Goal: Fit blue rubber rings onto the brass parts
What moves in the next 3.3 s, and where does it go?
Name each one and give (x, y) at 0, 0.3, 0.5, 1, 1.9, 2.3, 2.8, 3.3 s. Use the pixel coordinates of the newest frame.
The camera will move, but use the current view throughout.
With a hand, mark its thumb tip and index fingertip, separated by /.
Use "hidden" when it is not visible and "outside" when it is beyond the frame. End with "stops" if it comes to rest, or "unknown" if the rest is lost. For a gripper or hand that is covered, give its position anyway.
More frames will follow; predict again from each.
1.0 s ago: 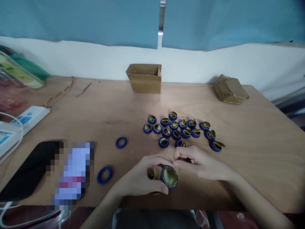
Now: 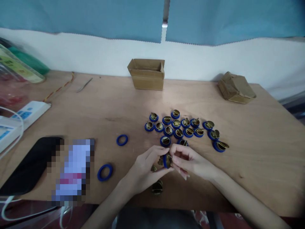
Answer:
brass part with blue rubber ring: (166, 161) (166, 161) (166, 161) (166, 162) (167, 161) (167, 160) (167, 161) (166, 154)
left hand: (171, 168)/(170, 153) (171, 168)/(169, 152) (170, 168)/(170, 153) (164, 164)/(169, 154) (169, 168)/(172, 154) (169, 168)/(170, 154) (170, 169)/(170, 155) (161, 159)/(164, 146)
right hand: (171, 158)/(175, 162) (171, 159)/(175, 162) (171, 160)/(175, 164) (167, 161)/(174, 164) (171, 153)/(172, 164) (171, 152)/(172, 162) (173, 154)/(174, 163) (169, 170)/(164, 165)

